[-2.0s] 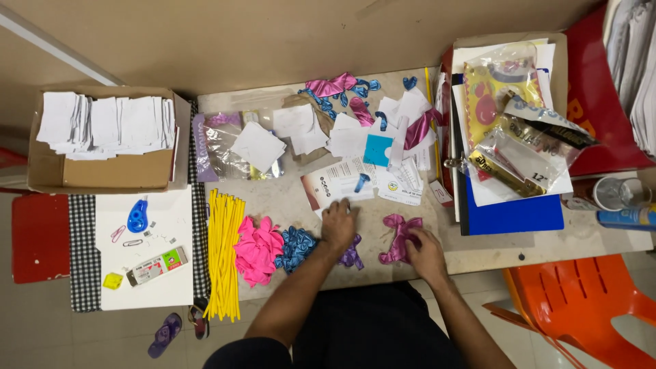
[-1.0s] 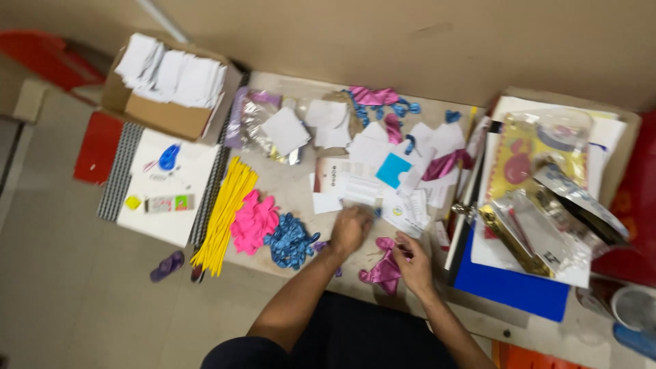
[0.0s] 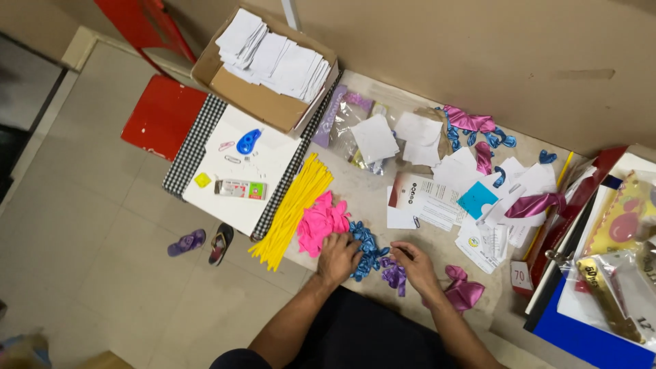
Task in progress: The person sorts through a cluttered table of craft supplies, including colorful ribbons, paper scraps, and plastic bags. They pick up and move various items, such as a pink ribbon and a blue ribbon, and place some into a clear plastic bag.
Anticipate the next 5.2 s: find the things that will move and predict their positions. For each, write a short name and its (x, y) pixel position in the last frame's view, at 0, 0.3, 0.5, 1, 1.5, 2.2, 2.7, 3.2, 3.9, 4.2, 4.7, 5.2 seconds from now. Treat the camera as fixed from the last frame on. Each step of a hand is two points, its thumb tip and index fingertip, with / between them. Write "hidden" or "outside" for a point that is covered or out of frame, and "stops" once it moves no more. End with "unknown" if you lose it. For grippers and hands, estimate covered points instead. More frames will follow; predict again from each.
metallic blue balloon: (504, 138) (504, 138) (504, 138) (504, 138) (504, 138) (499, 138) (491, 165) (477, 252) (384, 267) (361, 254) hidden hidden
left hand: (359, 252)/(359, 242) (351, 253)/(353, 244) (352, 249)/(350, 246) (427, 237)/(434, 231) (489, 243)/(487, 241) (497, 151)/(515, 134) (486, 172)/(492, 169) (474, 250)/(474, 247) (381, 276)/(393, 258) (357, 248)/(368, 243) (360, 259)/(371, 246) (378, 263)/(386, 244)
right hand: (395, 251)/(391, 245) (384, 250)/(382, 244) (388, 249)/(387, 243) (441, 250)/(438, 243) (489, 266)/(486, 258) (506, 269)/(499, 261) (502, 261)/(495, 252) (495, 255)/(485, 244) (396, 275)/(394, 262) (393, 272)/(390, 265) (383, 271)/(381, 265) (377, 260)/(374, 256)

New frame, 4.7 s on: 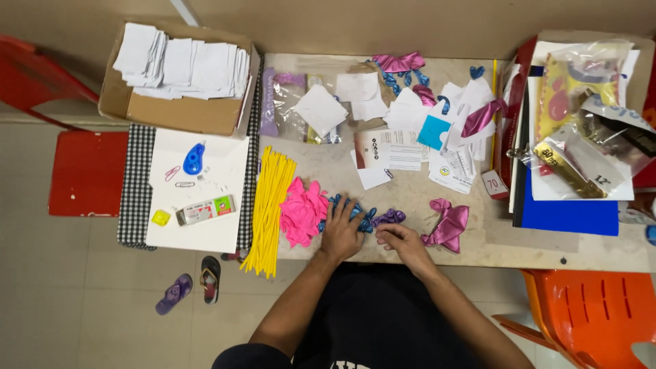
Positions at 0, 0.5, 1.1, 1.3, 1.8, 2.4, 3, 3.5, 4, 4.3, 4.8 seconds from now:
metallic blue balloon: (392, 83) (392, 83) (392, 83) (392, 83) (398, 83) (417, 97) (381, 210) (344, 213) hidden hidden hidden
left hand: (357, 232)/(362, 216) (375, 228)/(376, 207) (389, 181)/(391, 173) (406, 143)/(405, 137) (411, 88)/(414, 79) (408, 103)/(412, 97) (379, 208)/(378, 206) (346, 214)/(345, 207) (341, 217)/(340, 215) (344, 221)/(345, 214) (373, 191)/(372, 186)
right hand: (382, 233)/(377, 229) (373, 226)/(368, 224) (440, 190)/(431, 190) (456, 177)/(448, 176) (477, 177)/(467, 177) (472, 177)/(462, 176) (388, 204)/(380, 198) (368, 219)/(365, 208) (374, 222)/(370, 216) (375, 218)/(369, 214) (399, 198)/(393, 196)

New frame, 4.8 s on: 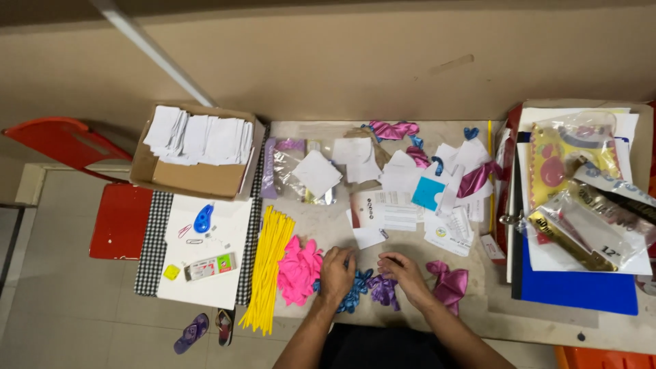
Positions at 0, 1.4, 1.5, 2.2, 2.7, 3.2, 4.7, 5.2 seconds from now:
metallic pink balloon: (475, 179) (420, 267) (406, 298) (433, 305) (458, 283) (463, 291) hidden hidden
metallic pink balloon: (418, 156) (418, 156) (418, 156) (418, 156) (418, 156) (418, 156) (412, 205) (415, 243)
left hand: (353, 254)/(352, 249) (409, 280)/(408, 277) (400, 299)/(401, 294) (416, 310)/(412, 306) (449, 299)/(446, 280) (444, 285)/(445, 280) (408, 209)/(409, 204) (407, 237)/(406, 236)
right hand: (384, 260)/(379, 257) (424, 273)/(434, 250) (415, 283)/(428, 257) (448, 296)/(446, 291) (481, 290)/(481, 275) (479, 284)/(471, 279) (421, 213)/(422, 191) (426, 241)/(424, 238)

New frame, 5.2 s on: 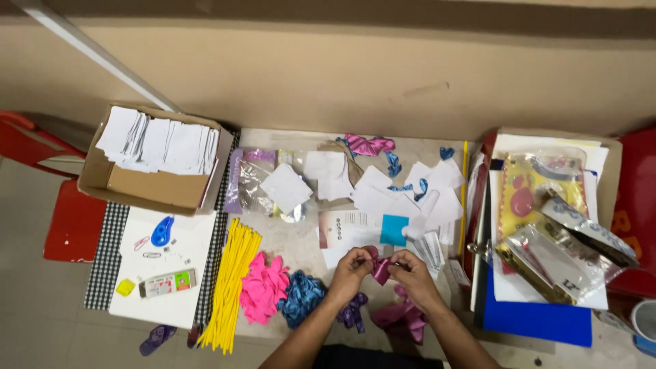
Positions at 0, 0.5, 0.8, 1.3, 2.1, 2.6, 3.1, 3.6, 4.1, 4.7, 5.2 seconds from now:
metallic pink balloon: (379, 268) (412, 310) (418, 311) (422, 305) hidden hidden hidden hidden hidden hidden hidden
metallic pink balloon: (368, 145) (368, 145) (368, 145) (368, 145) (368, 145) (368, 145) (377, 151) (354, 241) (385, 267) (420, 302) (411, 304)
left hand: (371, 261)/(371, 260) (398, 310)/(400, 301) (405, 316)/(405, 304) (410, 326)/(407, 320) (384, 274)/(387, 272) (366, 174)/(366, 166) (365, 157)/(366, 147) (361, 234)/(359, 234) (383, 266)/(389, 258) (414, 319)/(414, 304) (392, 299)/(392, 294)
right hand: (391, 266)/(390, 262) (438, 310)/(436, 301) (446, 329)/(443, 317) (438, 323)/(443, 298) (410, 289)/(415, 278) (384, 252)/(381, 243) (392, 259)/(390, 253) (385, 259)/(382, 252) (421, 283)/(417, 269) (425, 316)/(428, 293) (424, 298)/(425, 291)

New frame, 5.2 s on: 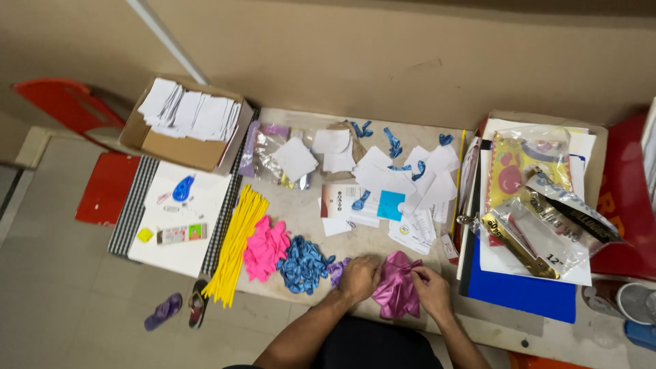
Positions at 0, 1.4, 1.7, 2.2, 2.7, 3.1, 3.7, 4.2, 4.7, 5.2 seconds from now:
metallic blue balloon: (361, 200) (367, 232) (394, 224) (410, 218) (413, 222) (412, 227) (384, 230) (343, 247) (298, 244) hidden
metallic blue balloon: (420, 170) (420, 170) (420, 170) (410, 167) (401, 186) (393, 201) (379, 227) (339, 246) (296, 241) hidden
metallic blue balloon: (445, 139) (445, 139) (445, 139) (445, 139) (441, 140) (437, 139) (381, 229) (341, 247) (299, 243) hidden
left hand: (378, 271)/(378, 267) (358, 227)/(364, 221) (388, 200)/(392, 193) (411, 174)/(412, 169) (436, 146)/(439, 140) (438, 140)/(442, 131) (375, 224)/(377, 218) (337, 246)/(338, 240) (293, 249)/(292, 236) (303, 217)/(299, 204)
right hand: (409, 274)/(411, 269) (368, 241)/(368, 238) (396, 235)/(394, 231) (414, 227)/(410, 223) (416, 233)/(413, 230) (415, 238)/(411, 236) (390, 239)/(388, 236) (350, 251)/(350, 241) (306, 254)/(307, 244) (340, 246)/(341, 240)

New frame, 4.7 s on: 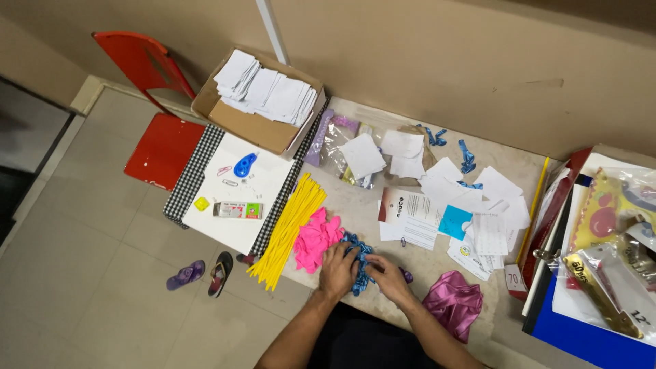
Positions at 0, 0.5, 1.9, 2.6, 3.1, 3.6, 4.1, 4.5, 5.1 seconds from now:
metallic blue balloon: (434, 136) (434, 136) (434, 139) (444, 155) (421, 213) (356, 265) (353, 262) hidden hidden
left hand: (356, 262)/(357, 249) (374, 232)/(372, 218) (419, 149)/(418, 143) (432, 161)/(434, 156) (416, 214)/(415, 210) (358, 267)/(359, 263) (356, 276)/(361, 256) (360, 280)/(367, 268) (381, 250)/(387, 242)
right hand: (366, 270)/(366, 259) (403, 268)/(402, 261) (451, 215)/(461, 203) (458, 211)/(463, 201) (434, 236)/(436, 232) (385, 284)/(393, 273) (372, 283)/(377, 272) (370, 276)/(377, 266) (395, 268)/(402, 257)

